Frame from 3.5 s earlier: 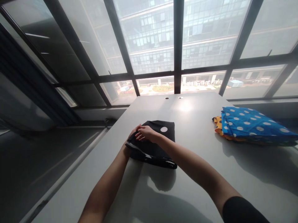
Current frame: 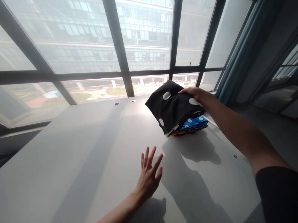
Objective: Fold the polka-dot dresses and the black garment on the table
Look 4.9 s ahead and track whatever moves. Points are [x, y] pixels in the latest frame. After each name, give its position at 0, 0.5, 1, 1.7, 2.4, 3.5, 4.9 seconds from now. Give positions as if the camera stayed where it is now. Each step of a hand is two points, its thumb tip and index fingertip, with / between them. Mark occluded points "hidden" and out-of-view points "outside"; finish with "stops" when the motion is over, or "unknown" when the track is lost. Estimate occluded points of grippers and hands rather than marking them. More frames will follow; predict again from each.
left hand: [158, 166]/[163, 155] [157, 166]/[162, 152] [149, 157]/[151, 149] [133, 151]/[133, 143] stops

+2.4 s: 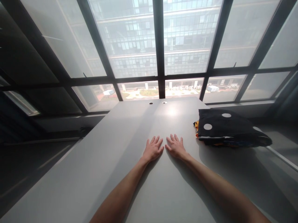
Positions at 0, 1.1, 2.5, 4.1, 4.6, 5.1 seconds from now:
black dress with white polka dots: [229, 128] [229, 128] [229, 128] hidden hidden [166, 117]
left hand: [164, 147]/[163, 139] [163, 146]/[163, 139] [163, 147]/[164, 139] [162, 143]/[164, 139] [162, 143]/[164, 137] [167, 141]/[153, 121]

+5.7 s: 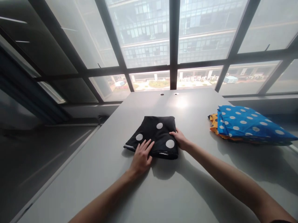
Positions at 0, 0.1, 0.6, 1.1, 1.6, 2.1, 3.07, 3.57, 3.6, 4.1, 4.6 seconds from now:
black dress with white polka dots: [155, 136] [156, 137] [153, 138] [116, 135] [108, 134] stops
blue dress with white polka dots: [249, 123] [249, 123] [249, 123] [249, 123] [249, 123] [249, 123] [247, 120] [246, 120] [246, 120] [196, 120] [166, 132]
left hand: [148, 154]/[155, 141] [154, 151]/[159, 139] [174, 148]/[173, 135] [135, 138]/[136, 130] [130, 134]/[130, 126] [177, 143]/[177, 134] [177, 143]/[178, 136] [177, 143]/[178, 136] [177, 143]/[178, 136] [172, 132]/[174, 127] [157, 125]/[168, 127]
right hand: [169, 133]/[168, 129] [171, 133]/[170, 131] [185, 135]/[184, 133] [184, 137]/[181, 136] [182, 138]/[180, 138] [182, 138]/[179, 138] [270, 115]/[271, 120] [255, 113]/[254, 119] [254, 113]/[253, 117] [204, 103]/[204, 107] [179, 123]/[177, 119]

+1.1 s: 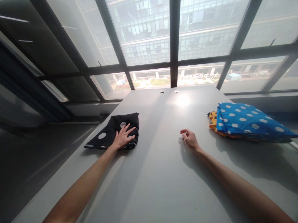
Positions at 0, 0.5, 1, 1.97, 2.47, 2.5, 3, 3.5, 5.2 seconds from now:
black dress with white polka dots: [115, 132] [108, 131] stops
blue dress with white polka dots: [249, 121] [249, 121] [249, 121] [246, 117] [244, 117] [244, 117] [190, 116] [160, 128] [112, 128]
green dress with white polka dots: hidden hidden hidden hidden [277, 137] [277, 137] [277, 137] [277, 137] [246, 121]
left hand: [134, 135]/[135, 128] [129, 131]/[129, 124] [176, 141]/[176, 131] [175, 140]/[176, 133] [175, 141]/[176, 133] [175, 141]/[177, 134] [170, 129]/[172, 125] [155, 123]/[166, 124] [127, 119]/[127, 109]
right hand: [182, 134]/[180, 133] [180, 136]/[178, 135] [180, 136]/[177, 136] [271, 112]/[271, 117] [255, 111]/[254, 116] [254, 110]/[253, 115] [202, 100]/[202, 104] [177, 120]/[176, 117] [259, 118]/[263, 119]

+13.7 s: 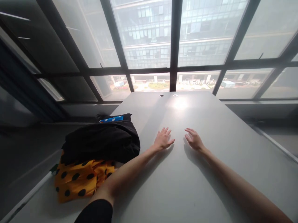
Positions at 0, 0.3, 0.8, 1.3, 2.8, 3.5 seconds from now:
plain black garment: [101, 143] [101, 143] [101, 143] [101, 143] [108, 144] [106, 145]
left hand: [175, 140]/[173, 131] [177, 142]/[177, 133] [178, 142]/[178, 134] [171, 134]/[173, 128] [83, 149]/[72, 146] [135, 126]/[133, 117]
right hand: [186, 135]/[184, 131] [179, 142]/[177, 133] [180, 142]/[178, 135] [180, 142]/[178, 136] stops

